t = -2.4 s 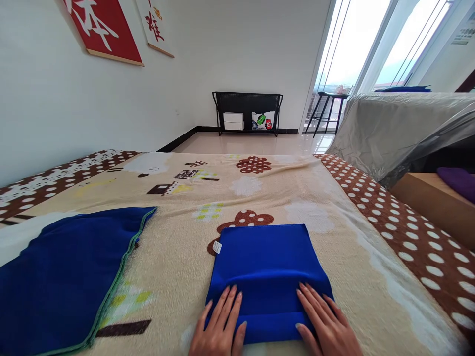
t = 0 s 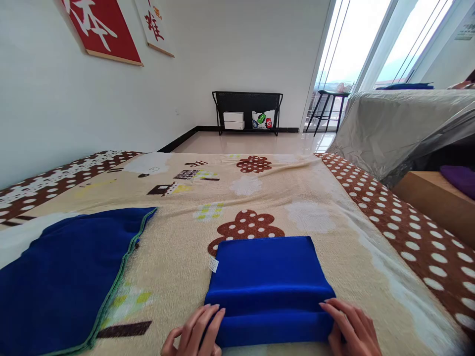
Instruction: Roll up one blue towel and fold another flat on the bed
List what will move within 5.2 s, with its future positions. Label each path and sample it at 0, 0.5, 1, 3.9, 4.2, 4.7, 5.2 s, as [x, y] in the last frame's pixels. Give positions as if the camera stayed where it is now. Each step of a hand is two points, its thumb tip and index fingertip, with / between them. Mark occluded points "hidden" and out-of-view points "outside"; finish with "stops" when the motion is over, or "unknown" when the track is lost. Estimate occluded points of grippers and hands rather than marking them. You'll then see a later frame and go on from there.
right hand: [331, 326]/[318, 309] [303, 320]/[303, 290] [278, 317]/[274, 291] [293, 322]/[285, 304] [303, 315]/[300, 289] [277, 318]/[272, 294] [298, 313]/[293, 291]

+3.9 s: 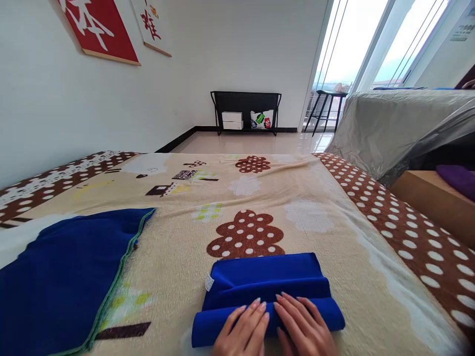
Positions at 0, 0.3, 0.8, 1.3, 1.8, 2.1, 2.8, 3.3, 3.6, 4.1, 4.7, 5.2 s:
blue towel with white tag: [267, 295] [267, 293] [267, 292] [268, 295] [266, 294] [267, 294] [267, 289] [267, 289] [269, 289] [268, 288] [266, 288] [265, 313]
left hand: [248, 331]/[267, 315] [231, 317]/[240, 293] [263, 319]/[266, 295] [248, 322]/[254, 299] [229, 310]/[230, 286] [259, 304]/[261, 279] [245, 294]/[242, 268] [263, 288]/[270, 264] [235, 284]/[234, 264] [240, 274]/[242, 253] [213, 325]/[232, 299] [205, 349]/[222, 336]
right hand: [292, 322]/[284, 303] [302, 314]/[299, 289] [276, 317]/[271, 294] [297, 312]/[292, 290] [307, 301]/[306, 278] [282, 295]/[277, 275] [301, 280]/[297, 260] [279, 281]/[272, 260] [306, 273]/[304, 255] [292, 269]/[291, 249] [316, 314]/[296, 289] [327, 340]/[306, 313]

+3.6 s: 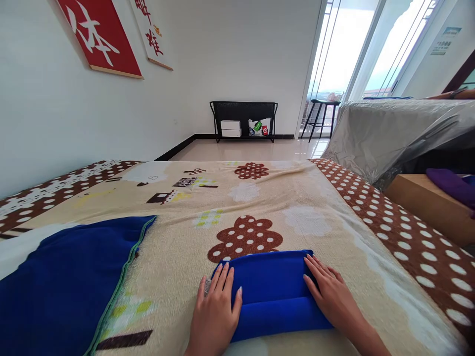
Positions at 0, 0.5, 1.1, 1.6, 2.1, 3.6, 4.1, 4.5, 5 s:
blue towel with white tag: [270, 294] [269, 293] [267, 293] [267, 317] [268, 304] [266, 298] [264, 280] [263, 276] [269, 258]
left hand: [237, 290]/[236, 270] [241, 280]/[243, 259] [216, 331]/[234, 305] [209, 355]/[225, 342] [238, 316]/[239, 287] [226, 320]/[242, 295] [241, 298]/[249, 271] [225, 291]/[234, 267] [228, 291]/[233, 270]
right hand: [306, 277]/[304, 260] [292, 273]/[291, 254] [317, 317]/[297, 293] [328, 343]/[307, 316] [301, 311]/[296, 281] [319, 307]/[303, 294] [297, 294]/[284, 266] [309, 283]/[297, 266] [312, 257]/[300, 234]

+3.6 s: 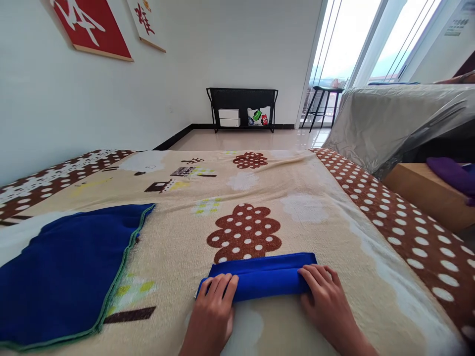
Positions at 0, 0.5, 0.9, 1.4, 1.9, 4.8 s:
blue towel with white tag: [262, 278] [261, 263] [259, 260] [270, 250] [287, 314] [311, 175]
blue towel with green trim: [74, 268] [74, 268] [74, 268] [74, 268] [74, 268] [83, 263]
left hand: [224, 297]/[239, 275] [238, 278]/[246, 254] [223, 272]/[232, 251] [226, 272]/[230, 253] [277, 338]/[280, 312] [180, 272]/[173, 273]
right hand: [312, 285]/[298, 274] [292, 274]/[280, 249] [303, 265]/[293, 249] [306, 238]/[296, 217] [293, 316]/[314, 304] [330, 251]/[320, 239]

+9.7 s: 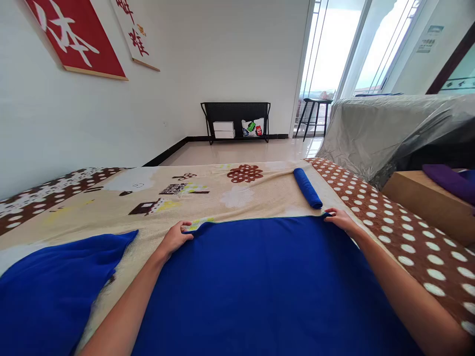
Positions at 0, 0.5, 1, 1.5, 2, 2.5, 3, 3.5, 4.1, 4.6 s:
left hand: [194, 231]/[191, 227] [188, 231]/[183, 234] [185, 228]/[179, 232] [239, 238]/[243, 224] [240, 236]/[237, 223] [199, 238]/[193, 227] [267, 238]/[264, 225] [261, 238]/[257, 225] [262, 239]/[257, 224] [209, 240]/[202, 228]
right hand: [323, 213]/[325, 213] [330, 212]/[333, 213] [329, 215]/[333, 215] [280, 227]/[280, 220] [288, 232]/[286, 220] [320, 225]/[321, 216] [260, 237]/[260, 226] [267, 237]/[267, 224] [267, 237]/[267, 224] [315, 231]/[315, 219]

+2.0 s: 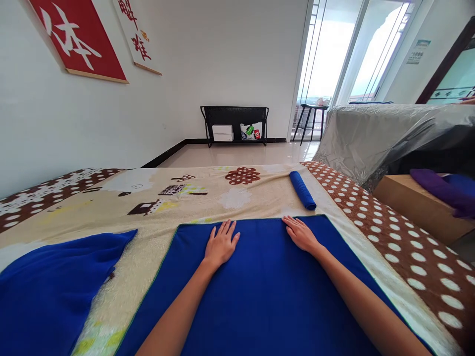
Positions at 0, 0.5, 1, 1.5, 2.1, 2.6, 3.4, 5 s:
left hand: [237, 236]/[234, 223] [197, 238]/[191, 227] [263, 237]/[260, 225] [257, 238]/[254, 225] [258, 238]/[253, 224] [206, 240]/[200, 228] [257, 244]/[253, 228] unknown
right hand: [283, 232]/[281, 221] [313, 226]/[314, 217] [256, 237]/[256, 226] [262, 237]/[262, 224] [263, 237]/[263, 224] [309, 231]/[309, 220] [267, 243]/[265, 229] [356, 316]/[355, 282]

